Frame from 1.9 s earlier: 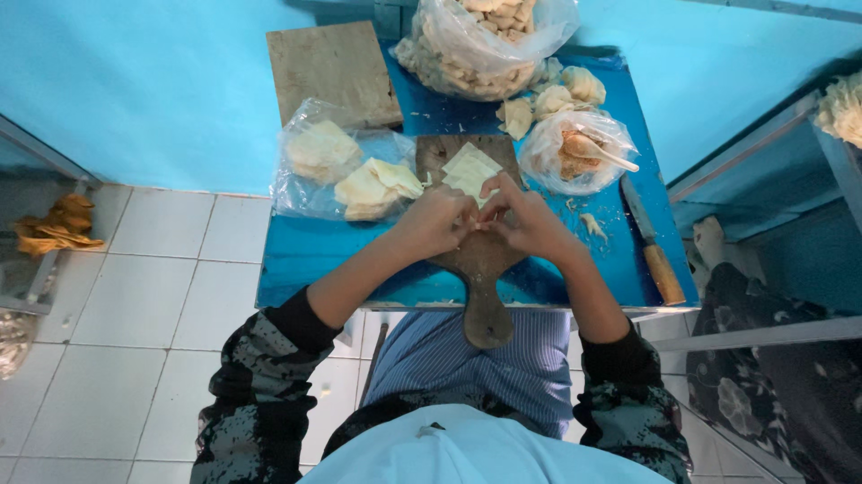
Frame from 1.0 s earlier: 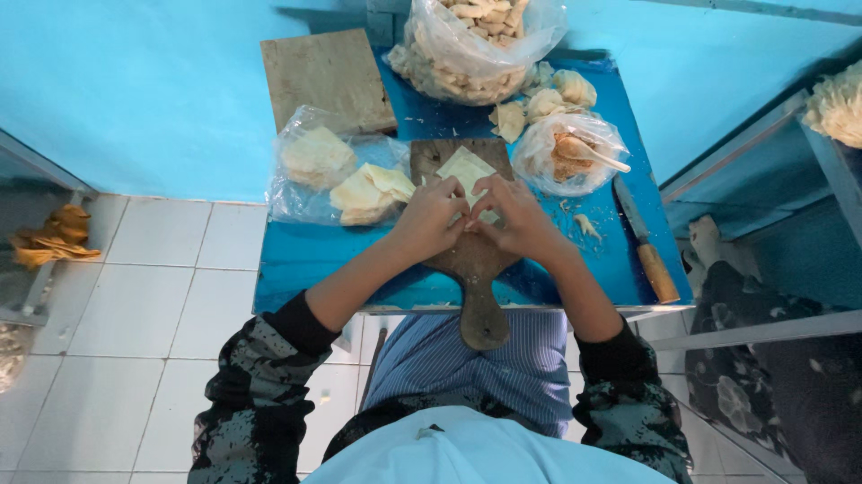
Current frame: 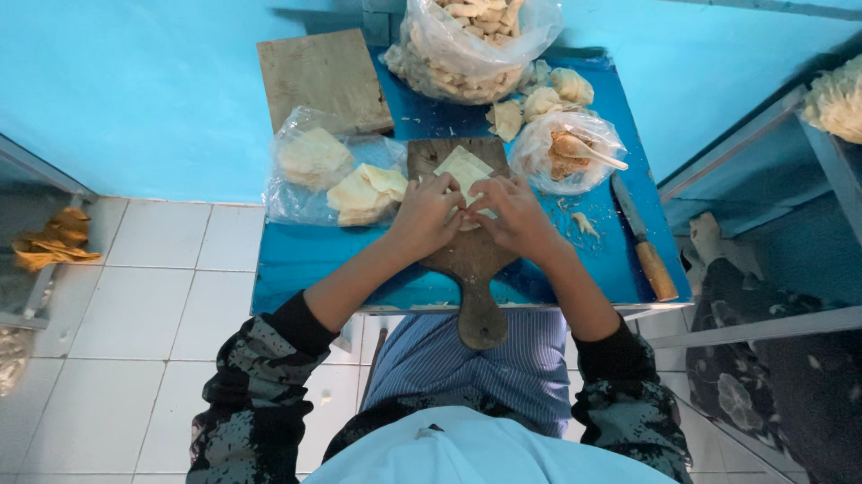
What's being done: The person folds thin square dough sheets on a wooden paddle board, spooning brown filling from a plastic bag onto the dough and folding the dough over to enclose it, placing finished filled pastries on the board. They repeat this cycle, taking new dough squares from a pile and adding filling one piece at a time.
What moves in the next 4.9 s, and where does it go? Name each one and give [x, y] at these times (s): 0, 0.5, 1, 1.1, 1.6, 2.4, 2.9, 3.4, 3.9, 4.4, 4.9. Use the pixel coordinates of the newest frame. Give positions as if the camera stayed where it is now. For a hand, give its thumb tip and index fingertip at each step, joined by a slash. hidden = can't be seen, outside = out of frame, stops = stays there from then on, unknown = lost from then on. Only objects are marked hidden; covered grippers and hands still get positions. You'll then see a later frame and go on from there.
thin square dough sheet: [466, 203] [467, 194] [472, 194] [471, 194] [472, 193] [473, 193] [472, 197] [470, 197] [563, 158] hidden hidden
left hand: [458, 218]/[458, 211] [459, 207]/[459, 171] [473, 208]/[461, 161] [473, 206]/[461, 161] [472, 205]/[461, 159] [470, 211]/[465, 155] [468, 208]/[464, 154] [468, 210]/[463, 156] [469, 189]/[455, 147] [471, 185]/[459, 144] [474, 189]/[462, 148]
right hand: [475, 219]/[473, 192] [474, 203]/[476, 184] [483, 200]/[496, 158] [482, 203]/[497, 159] [483, 200]/[500, 155] [486, 200]/[500, 154] [483, 203]/[498, 156] [481, 205]/[494, 157] [555, 160]/[594, 153] [563, 51]/[562, 17] [600, 165]/[618, 145]

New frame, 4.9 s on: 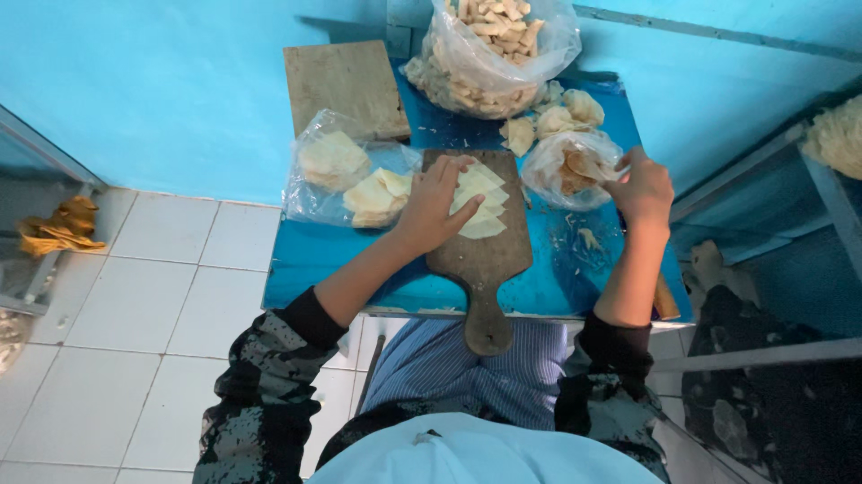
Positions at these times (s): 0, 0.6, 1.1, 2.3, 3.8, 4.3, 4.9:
white plastic spoon: [601, 171] [596, 156] [594, 161] [506, 202] [493, 213] [494, 210] [576, 181]
left hand: [480, 201]/[471, 161] [483, 201]/[475, 161] [481, 203]/[473, 163] [456, 219]/[456, 208] [460, 218]/[461, 197] [462, 217]/[463, 195] [467, 227]/[465, 221]
right hand: [604, 187]/[623, 168] [601, 155]/[625, 137] [615, 148]/[637, 134] [527, 181]/[543, 163] [508, 207]/[520, 198] [516, 200]/[530, 190] [601, 181]/[616, 151]

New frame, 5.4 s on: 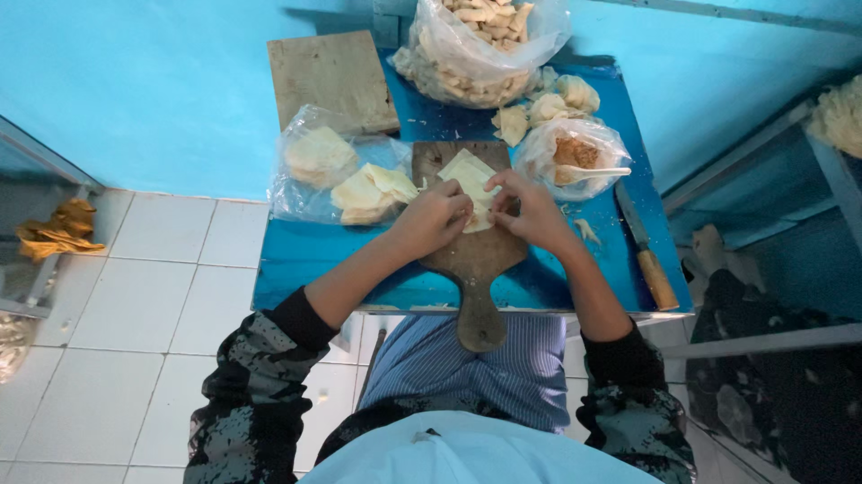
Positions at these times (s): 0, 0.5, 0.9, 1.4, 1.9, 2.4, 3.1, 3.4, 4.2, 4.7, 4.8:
left hand: [465, 222]/[463, 215] [465, 220]/[465, 213] [468, 219]/[465, 213] [467, 216]/[472, 198] [466, 222]/[465, 215] [472, 232]/[467, 216] [464, 215]/[466, 211] [462, 217]/[465, 215] [459, 209]/[463, 207] [461, 204]/[462, 199] [465, 212]/[462, 203]
right hand: [493, 219]/[491, 191] [494, 211]/[502, 178] [492, 212]/[495, 180] [481, 221]/[489, 179] [486, 230]/[490, 182] [484, 215]/[488, 181] [483, 213]/[488, 181] [481, 214]/[485, 180] [482, 208]/[480, 184] [480, 209]/[475, 180] [478, 209]/[474, 178]

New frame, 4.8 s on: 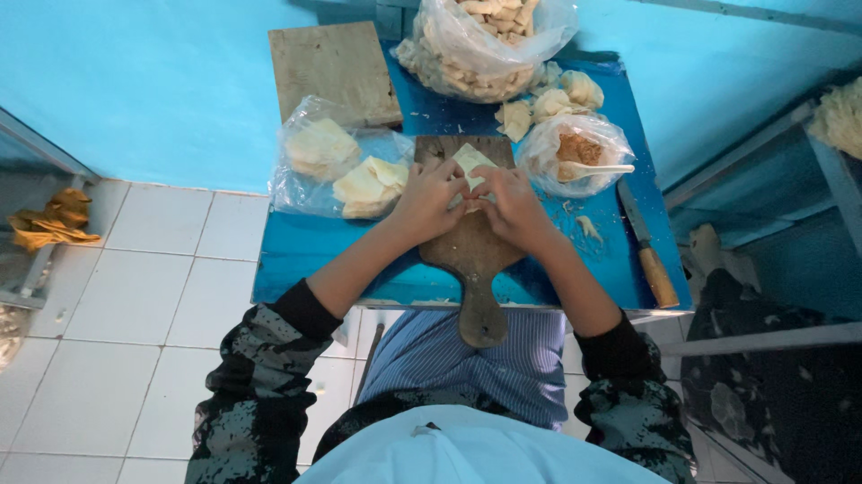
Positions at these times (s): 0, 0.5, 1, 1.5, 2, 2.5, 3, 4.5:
white plastic spoon: [594, 169] [594, 169] [594, 169] [594, 169] [594, 169] [593, 168] [604, 153] [606, 146]
thin square dough sheet: [471, 196] [471, 190] [469, 178] [495, 172] hidden hidden hidden hidden
left hand: [465, 208]/[462, 199] [459, 201]/[460, 194] [461, 179]/[464, 166] [474, 184]/[467, 146] [472, 180]/[464, 146] [477, 189]/[470, 154] [470, 193]/[463, 170] [456, 196]/[454, 175]
right hand: [478, 204]/[474, 174] [476, 198]/[473, 172] [480, 193]/[474, 167] [495, 178]/[525, 137] [579, 73]/[600, 18] [595, 180]/[607, 153] [629, 135]/[634, 123] [638, 127]/[655, 112]

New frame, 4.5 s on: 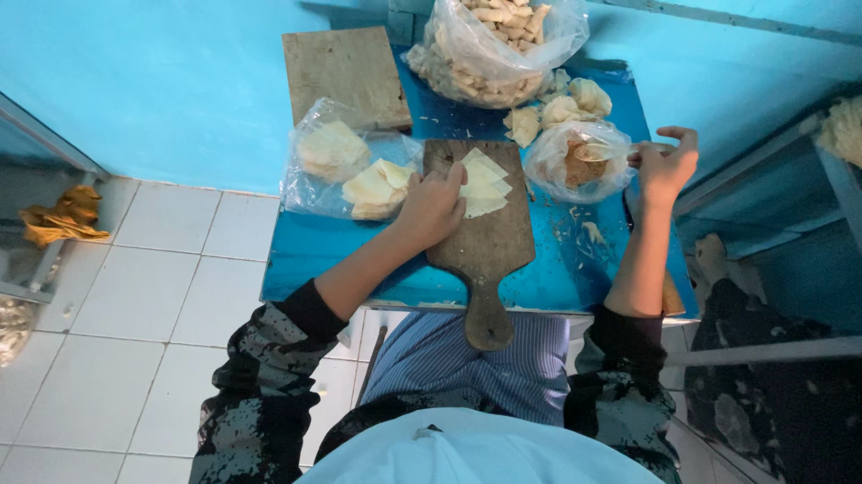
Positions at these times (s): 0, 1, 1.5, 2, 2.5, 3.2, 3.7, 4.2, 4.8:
white plastic spoon: [613, 153] [495, 188] [542, 159] [591, 153] [597, 169] stops
left hand: [462, 201]/[461, 180] [462, 191]/[457, 171] [464, 195]/[466, 182] [471, 203]/[470, 199] [470, 203]/[471, 200] [466, 202]/[477, 187] [467, 223]/[464, 202] [470, 196]/[472, 185] [468, 203]/[467, 199]
right hand: [645, 136]/[662, 121] [514, 180]/[524, 170] [570, 149]/[589, 138] [599, 162]/[622, 132] [503, 201]/[508, 175] [483, 199]/[498, 168] [484, 202]/[489, 179] [484, 197]/[491, 173] [481, 204]/[486, 181]

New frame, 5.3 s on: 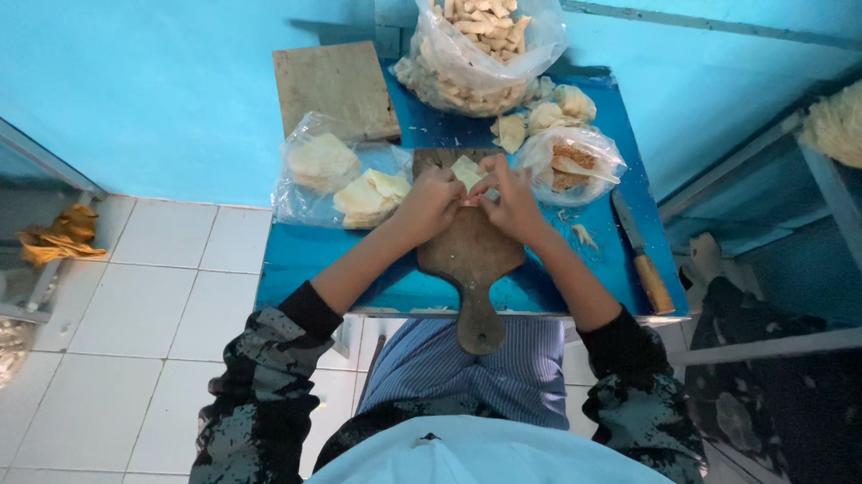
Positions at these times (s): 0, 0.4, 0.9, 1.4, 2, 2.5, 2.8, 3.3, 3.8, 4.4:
thin square dough sheet: [470, 191] [468, 191] [467, 191] [466, 190] [465, 183] [470, 170] [476, 169] [532, 22] hidden hidden
left hand: [458, 203]/[459, 202] [454, 197]/[458, 197] [455, 197]/[457, 196] [453, 200]/[456, 196] [457, 190]/[458, 187] [465, 183]/[464, 146] [462, 178]/[458, 140] [457, 168]/[453, 137] [464, 182]/[464, 157] [451, 192]/[441, 176]
right hand: [477, 199]/[484, 172] [477, 198]/[482, 171] [473, 198]/[477, 170] [475, 198]/[470, 172] [476, 196]/[473, 181] [478, 176]/[498, 145] [486, 172]/[508, 137] [575, 63]/[596, 23] [585, 178]/[599, 161] [604, 170]/[610, 156]

